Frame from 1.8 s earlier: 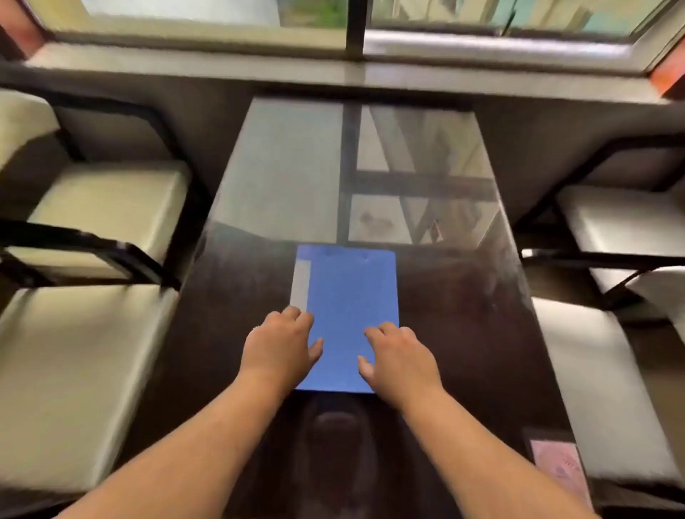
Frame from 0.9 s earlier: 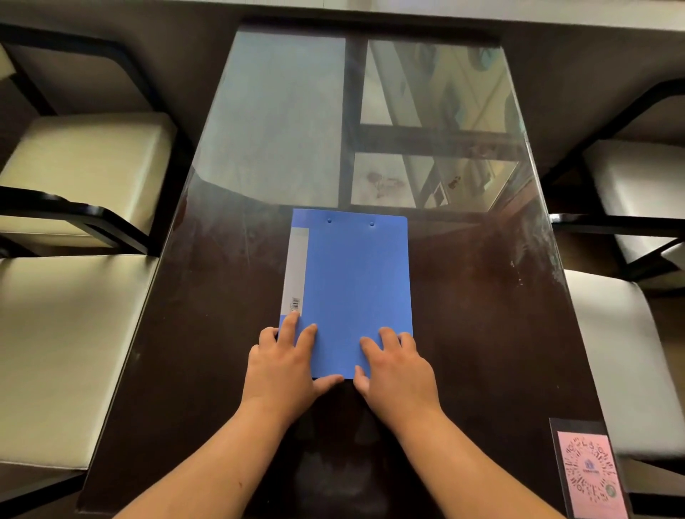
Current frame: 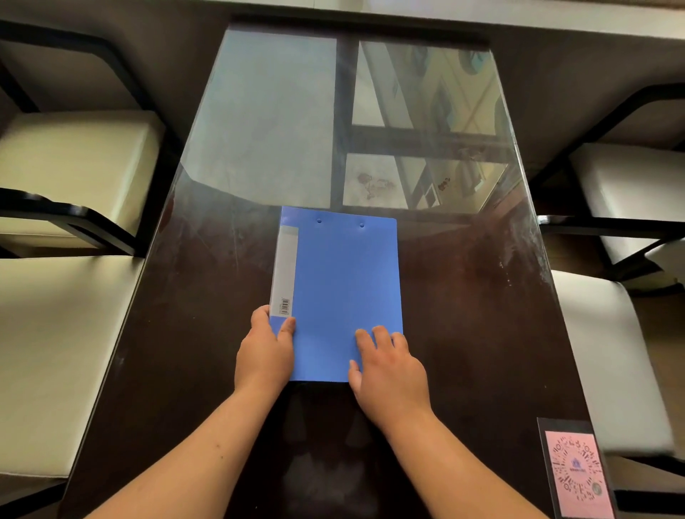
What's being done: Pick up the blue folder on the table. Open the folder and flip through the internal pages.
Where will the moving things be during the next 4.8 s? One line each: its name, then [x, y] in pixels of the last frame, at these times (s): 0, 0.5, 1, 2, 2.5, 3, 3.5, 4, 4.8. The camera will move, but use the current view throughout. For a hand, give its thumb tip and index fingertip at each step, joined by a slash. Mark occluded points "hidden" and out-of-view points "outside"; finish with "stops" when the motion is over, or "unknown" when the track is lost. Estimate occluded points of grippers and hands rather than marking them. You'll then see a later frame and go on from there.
blue folder with menu pages: [336, 293] [345, 230] [371, 143] [366, 165] [277, 172] [288, 176] [291, 171] [305, 169] [299, 143]
left hand: [288, 318]/[272, 311] [281, 256]/[260, 237] [348, 313]/[265, 152] [265, 270]/[245, 226] [197, 268]/[214, 269] [397, 316]/[361, 287] [369, 255]/[359, 259] [145, 232]/[180, 267] [439, 276]/[403, 234]
right hand: [354, 370]/[365, 344] [409, 278]/[405, 257] [471, 215]/[464, 176] [460, 254]/[450, 219] [476, 264]/[463, 235] [464, 255]/[453, 228] [486, 248]/[459, 231] [508, 247]/[478, 229] [498, 222]/[459, 206]

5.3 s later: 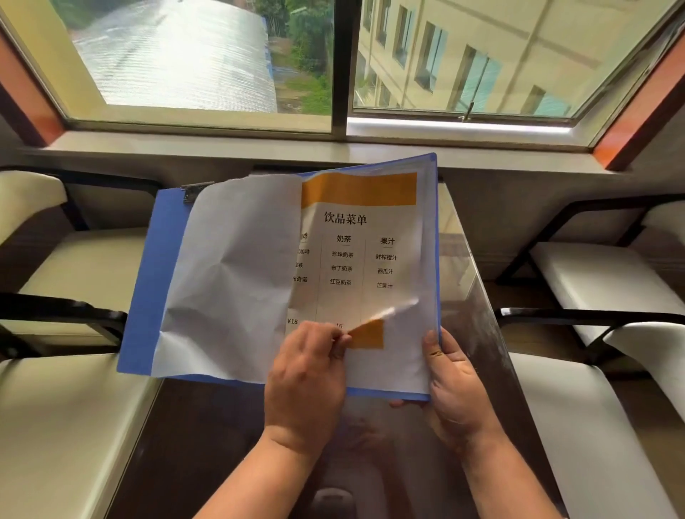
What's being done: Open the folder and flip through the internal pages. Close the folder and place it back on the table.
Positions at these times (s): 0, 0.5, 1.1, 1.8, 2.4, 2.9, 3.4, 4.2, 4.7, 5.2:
blue folder with menu pages: [298, 280] [313, 270] [304, 270] [312, 258] [322, 253] [324, 251] [324, 250] [308, 260] [376, 263] [365, 251]
left hand: [344, 337]/[338, 341] [211, 323]/[213, 329] [388, 339]/[367, 318] [364, 309]/[356, 316] [226, 302]/[224, 319] [252, 307]/[229, 336] [227, 316]/[231, 321] [263, 317]/[275, 300] [300, 301]/[299, 295] [290, 293]/[293, 285]
right hand: [427, 332]/[405, 326] [442, 323]/[422, 312] [431, 319]/[411, 311] [444, 312]/[422, 308] [455, 308]/[433, 299] [454, 303]/[432, 294] [456, 303]/[435, 292] [447, 308]/[425, 297] [442, 333]/[430, 315] [432, 317]/[426, 296]

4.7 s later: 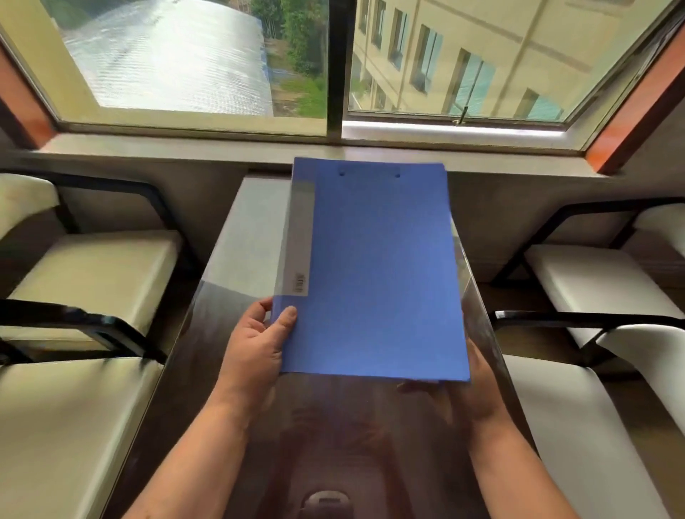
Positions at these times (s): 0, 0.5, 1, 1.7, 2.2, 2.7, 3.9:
blue folder with menu pages: [370, 270] [359, 258] [366, 266] [346, 422] [347, 500] [348, 504] [421, 502]
left hand: [295, 309]/[294, 302] [284, 301]/[288, 292] [289, 303]/[291, 296] [285, 480]/[287, 479] outside outside/[288, 510] outside/[370, 512]
right hand: [436, 340]/[424, 322] [426, 324]/[421, 303] [424, 335]/[422, 311] [400, 490]/[403, 468] outside outside outside

